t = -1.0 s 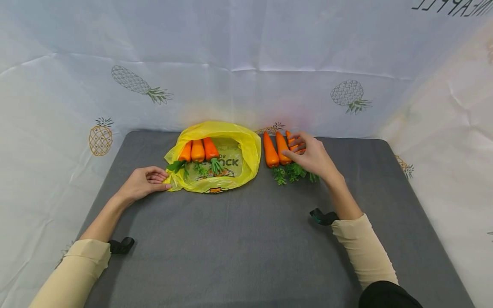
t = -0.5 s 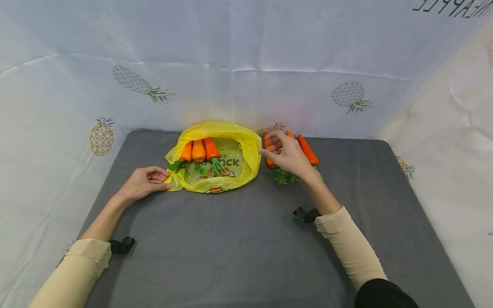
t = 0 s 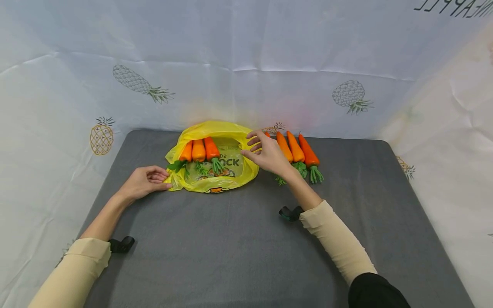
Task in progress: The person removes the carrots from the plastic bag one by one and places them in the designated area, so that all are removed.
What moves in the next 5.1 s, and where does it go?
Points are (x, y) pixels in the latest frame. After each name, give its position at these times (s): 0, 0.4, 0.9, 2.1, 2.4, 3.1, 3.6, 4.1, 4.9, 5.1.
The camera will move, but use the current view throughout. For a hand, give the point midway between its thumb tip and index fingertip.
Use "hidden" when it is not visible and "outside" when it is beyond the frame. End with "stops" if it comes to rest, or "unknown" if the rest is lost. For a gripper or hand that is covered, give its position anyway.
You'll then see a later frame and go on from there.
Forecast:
red-orange carrot with green stalks: (211, 150) (211, 150) (211, 150) (215, 152) (218, 152) (226, 158) (248, 152) (279, 141) (320, 143) (323, 146)
right hand: (243, 145) (224, 148) (211, 149) (212, 155) (216, 156) (227, 165) (249, 160) (283, 150) (324, 149) (326, 151)

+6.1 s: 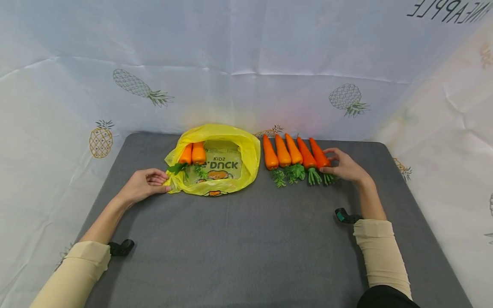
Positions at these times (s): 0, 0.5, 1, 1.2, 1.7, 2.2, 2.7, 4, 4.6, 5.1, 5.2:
right hand: (324, 161) (328, 156) (317, 149) (309, 147) (287, 144) (257, 142) (229, 146) (189, 158) (196, 164) (200, 169) (201, 171)

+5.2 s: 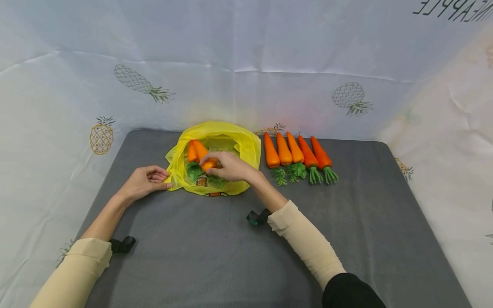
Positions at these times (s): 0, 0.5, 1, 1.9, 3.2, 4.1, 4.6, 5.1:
light orange carrot with feathery leaves: (205, 157) (212, 156) (248, 142) (324, 136) (335, 154) stops
right hand: (202, 169) (213, 171) (252, 160) (327, 150) (338, 161) (344, 159) (343, 152) (318, 142)

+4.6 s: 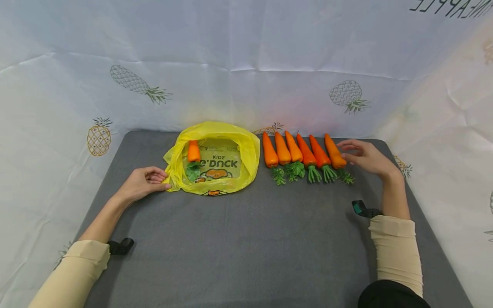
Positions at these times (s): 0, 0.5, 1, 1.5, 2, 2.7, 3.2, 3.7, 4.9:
right hand: (342, 150) (316, 141) (284, 137) (241, 133) (208, 140) (186, 151) (185, 156) (190, 159) unknown

